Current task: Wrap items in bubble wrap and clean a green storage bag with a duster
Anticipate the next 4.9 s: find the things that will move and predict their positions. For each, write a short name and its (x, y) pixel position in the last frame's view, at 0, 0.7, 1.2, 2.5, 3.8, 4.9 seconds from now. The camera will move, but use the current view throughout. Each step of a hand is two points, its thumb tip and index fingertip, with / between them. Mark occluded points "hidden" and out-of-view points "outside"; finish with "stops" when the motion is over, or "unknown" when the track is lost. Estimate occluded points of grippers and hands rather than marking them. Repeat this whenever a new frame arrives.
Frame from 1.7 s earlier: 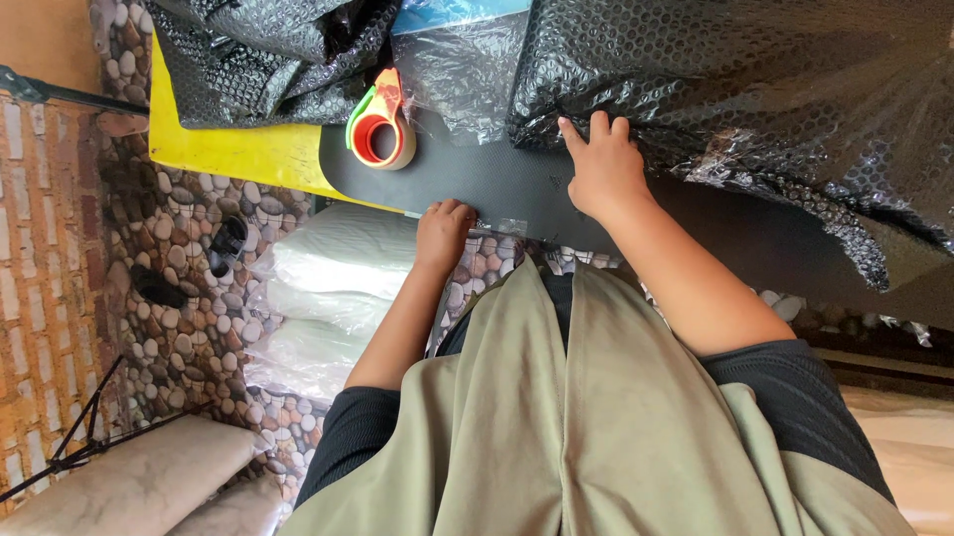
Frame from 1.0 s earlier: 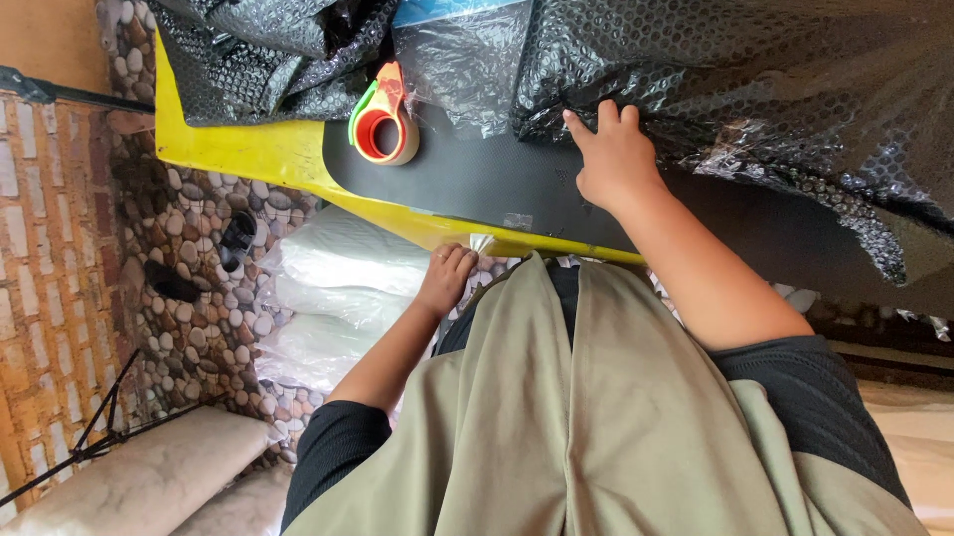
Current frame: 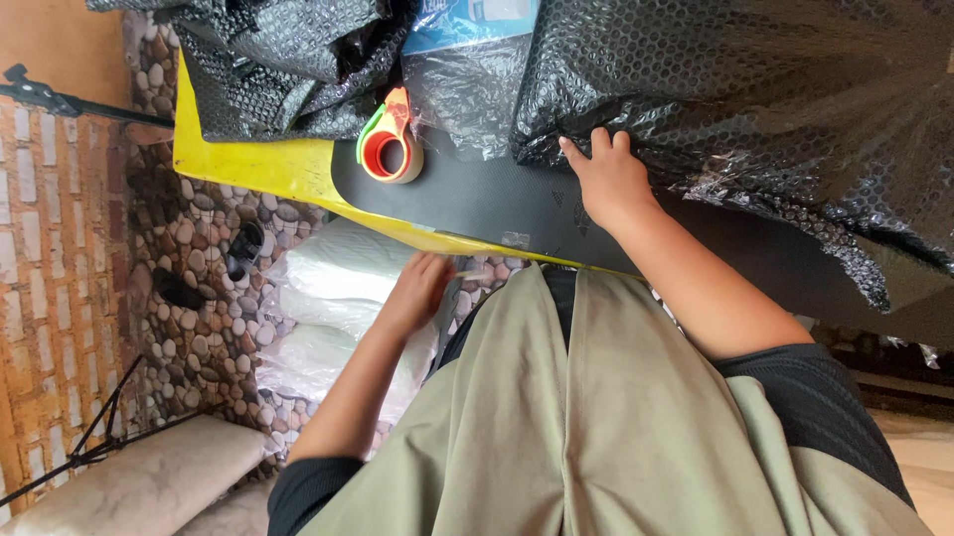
black bubble-wrapped package: (745, 77) (795, 53) (787, 46) (768, 77) (823, 77) (830, 47)
left hand: (453, 273)/(448, 274) (546, 127)/(540, 117) (551, 133)/(540, 111) (558, 125)/(549, 104) (638, 182)/(630, 145) (847, 264)/(842, 270)
right hand: (593, 170)/(567, 144) (593, 165)/(572, 152) (594, 194)/(565, 132) (554, 210)/(554, 186) (845, 292)/(872, 306) (860, 302)/(877, 248)

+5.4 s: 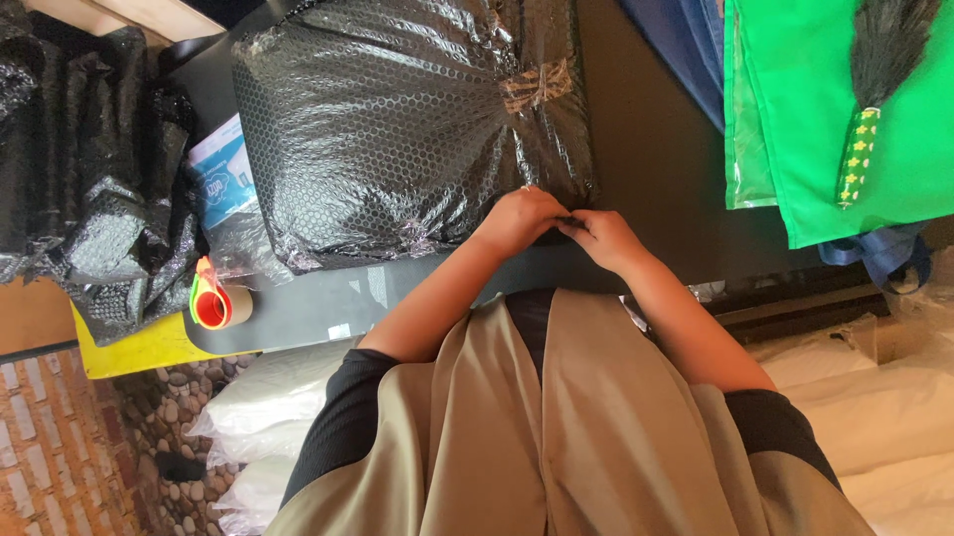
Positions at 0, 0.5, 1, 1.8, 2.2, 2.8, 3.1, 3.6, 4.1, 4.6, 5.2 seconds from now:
black bubble-wrapped package: (414, 122) (415, 129) (420, 145) (441, 148) (448, 150) (450, 151) (446, 149) (412, 135) (408, 130) stops
left hand: (561, 223)/(565, 216) (559, 205)/(557, 195) (306, 295)/(293, 288) (333, 343)/(331, 339) (335, 341)/(335, 340) (347, 362)/(350, 364) (365, 355)/(366, 352) (538, 223)/(530, 211) (543, 211)/(529, 207) (537, 195)/(526, 175) (529, 173)/(525, 170)
right hand: (562, 229)/(567, 227) (562, 208)/(592, 193) (561, 191)/(586, 184) (568, 193)/(591, 184) (567, 192)/(591, 182) (566, 191)/(589, 182) (566, 191)/(589, 180) (558, 193)/(583, 184) stops

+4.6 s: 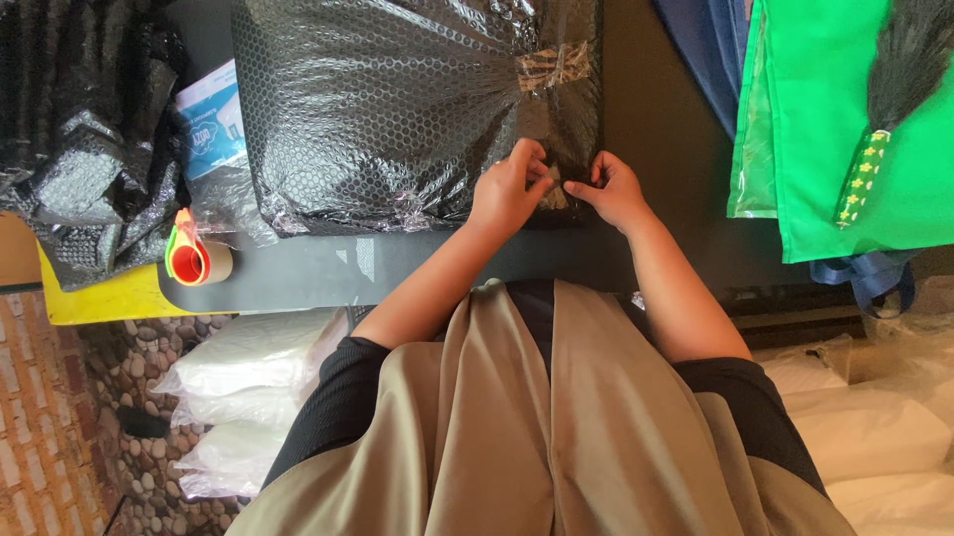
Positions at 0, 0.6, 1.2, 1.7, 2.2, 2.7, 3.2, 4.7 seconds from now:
left hand: (547, 182)/(539, 160) (541, 158)/(538, 154) (545, 193)/(537, 161) (525, 217)/(525, 165) (260, 188)/(232, 178) (290, 216)/(265, 202) (265, 200)/(219, 157) (284, 176)/(242, 142)
right hand: (567, 184)/(594, 179) (567, 182)/(595, 181) (544, 198)/(543, 160) (747, 164)/(841, 136) (811, 157)/(815, 164) (433, 199)/(420, 173) (398, 142)/(395, 115) (571, 116)/(577, 80)

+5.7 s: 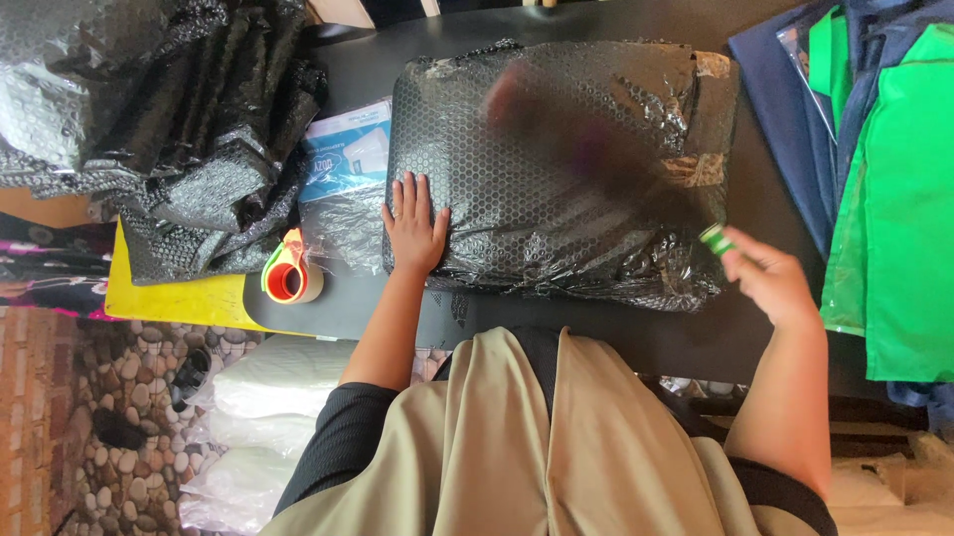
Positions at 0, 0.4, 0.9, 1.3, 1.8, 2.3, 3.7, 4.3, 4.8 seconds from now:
left hand: (443, 209)/(423, 178) (447, 210)/(424, 183) (448, 209)/(426, 182) (448, 210)/(428, 179) (445, 212)/(422, 179) (398, 236)/(388, 232) (399, 236)/(385, 226) (416, 231)/(386, 209) (418, 231)/(390, 208)
right hand: (729, 254)/(729, 230) (750, 329)/(737, 299) (779, 334)/(772, 302) (819, 299)/(831, 276) (792, 301)/(797, 282) (730, 273)/(724, 275) (738, 238)/(728, 231) (767, 266)/(779, 251) (640, 214)/(628, 195)

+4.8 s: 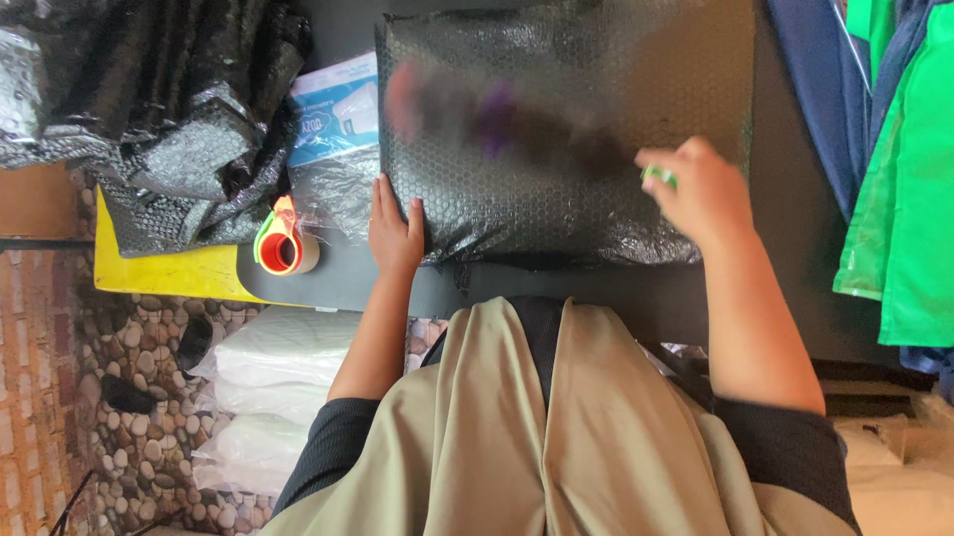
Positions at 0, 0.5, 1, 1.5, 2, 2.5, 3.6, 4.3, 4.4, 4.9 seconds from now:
left hand: (414, 200)/(383, 175) (415, 201)/(385, 176) (414, 199)/(383, 175) (414, 200)/(384, 175) (413, 200)/(384, 175) (414, 200)/(384, 175) (479, 178)/(450, 139) stops
right hand: (656, 179)/(643, 158) (652, 195)/(637, 181) (642, 230)/(647, 154) (693, 213)/(722, 153) (703, 190)/(725, 152) (754, 136)/(747, 119) (781, 180)/(758, 171) (758, 281)/(736, 258) (757, 276)/(734, 258) (758, 268)/(735, 251)

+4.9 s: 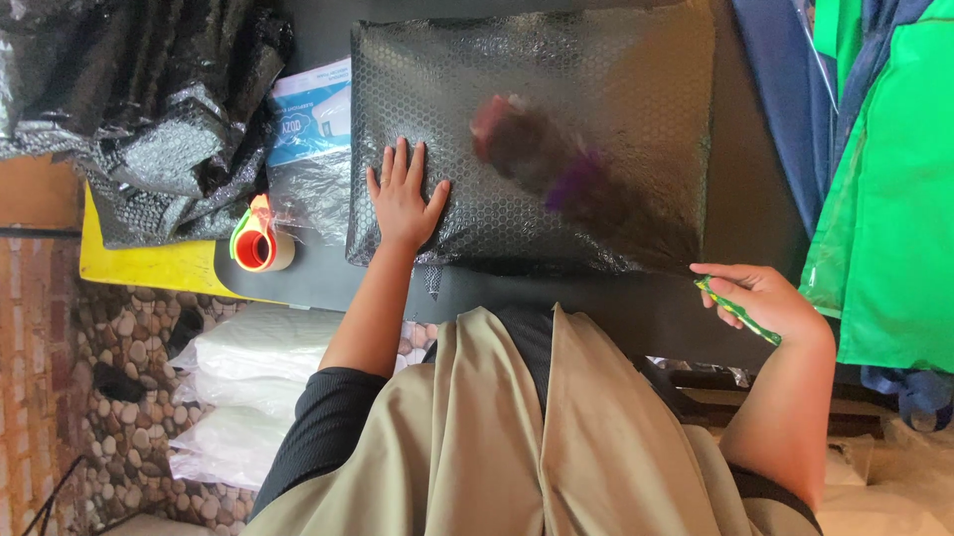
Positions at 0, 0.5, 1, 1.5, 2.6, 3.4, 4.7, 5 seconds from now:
black bubble-wrapped package: (529, 141) (535, 137) (546, 170) (365, 342) (271, 526) (271, 526) hidden hidden
left hand: (445, 182)/(421, 143) (383, 163)/(342, 164) (383, 317)/(348, 314) outside (265, 448)/(259, 432) (377, 281)/(378, 265) (613, 254)/(622, 241) (605, 206)/(635, 200)
right hand: (717, 280)/(698, 262) (777, 217)/(797, 203) (690, 204)/(688, 174) (400, 348)/(400, 323) (476, 352)/(478, 339) (751, 287)/(781, 275) (910, 271)/(917, 257) (657, 262)/(648, 258)

